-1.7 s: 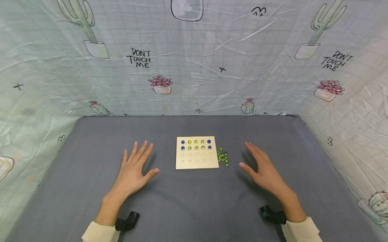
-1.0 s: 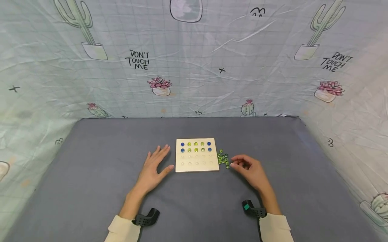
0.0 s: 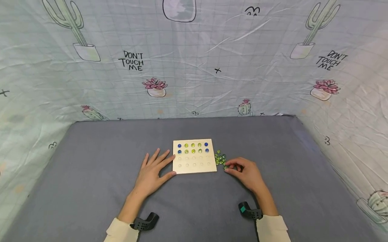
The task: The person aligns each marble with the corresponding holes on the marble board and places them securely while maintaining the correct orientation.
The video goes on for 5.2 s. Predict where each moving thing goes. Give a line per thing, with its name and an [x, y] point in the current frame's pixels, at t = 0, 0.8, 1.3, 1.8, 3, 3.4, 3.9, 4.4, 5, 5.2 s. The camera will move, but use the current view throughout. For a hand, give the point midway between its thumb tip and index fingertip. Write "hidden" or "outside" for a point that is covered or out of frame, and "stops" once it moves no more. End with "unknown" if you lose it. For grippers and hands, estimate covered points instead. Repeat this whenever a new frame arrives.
green glass marble: [226, 167] [226, 169] [226, 168] [226, 168] [226, 167] [219, 163] [194, 154] [181, 156] stops
right hand: [225, 169] [224, 171] [224, 170] [224, 169] [225, 168] [217, 165] [192, 155] [179, 157] stops

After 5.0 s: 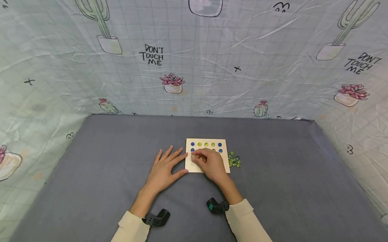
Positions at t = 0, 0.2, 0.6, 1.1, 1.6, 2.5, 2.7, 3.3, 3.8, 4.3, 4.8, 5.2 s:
right hand: [191, 157] [191, 157] [190, 157] [191, 157] [190, 157] [219, 150] [228, 153] [239, 162] [236, 164] stops

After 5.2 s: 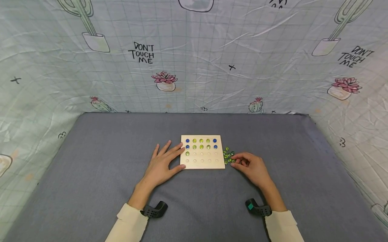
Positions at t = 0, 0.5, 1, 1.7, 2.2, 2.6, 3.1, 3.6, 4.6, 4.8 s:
green glass marble: [233, 161] [233, 161] [233, 161] [230, 157] [208, 151] [196, 154] stops
right hand: [231, 163] [231, 163] [231, 163] [228, 158] [205, 152] [194, 155] stops

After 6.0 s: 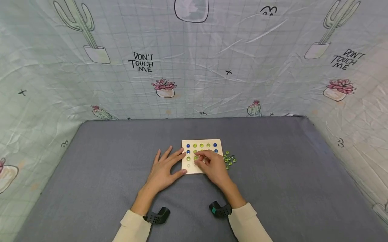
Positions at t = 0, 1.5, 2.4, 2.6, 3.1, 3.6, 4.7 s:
right hand: [194, 159] [227, 169] stops

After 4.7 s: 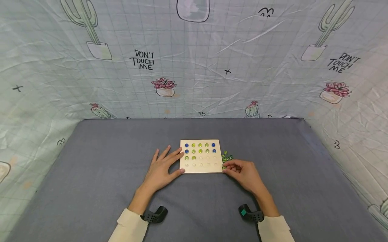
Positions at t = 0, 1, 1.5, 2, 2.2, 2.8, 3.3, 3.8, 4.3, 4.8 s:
green glass marble: [224, 167] [213, 160] [206, 158] [202, 157] stops
right hand: [223, 169] [210, 162] [204, 159] [200, 159] [200, 158] [199, 158] [200, 158] [201, 158] [208, 155] [221, 154]

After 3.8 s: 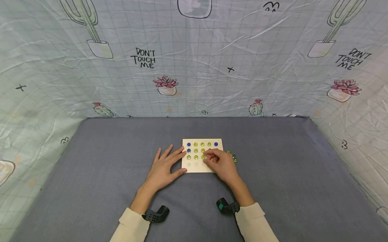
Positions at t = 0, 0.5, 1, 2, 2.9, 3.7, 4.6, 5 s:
green glass marble: [235, 160] [235, 160] [235, 160] [235, 160] [236, 160] [236, 159] [229, 155] [224, 155]
right hand: [203, 158] [210, 155] [223, 153] [235, 160] [234, 161] [235, 161] [228, 156] [223, 156]

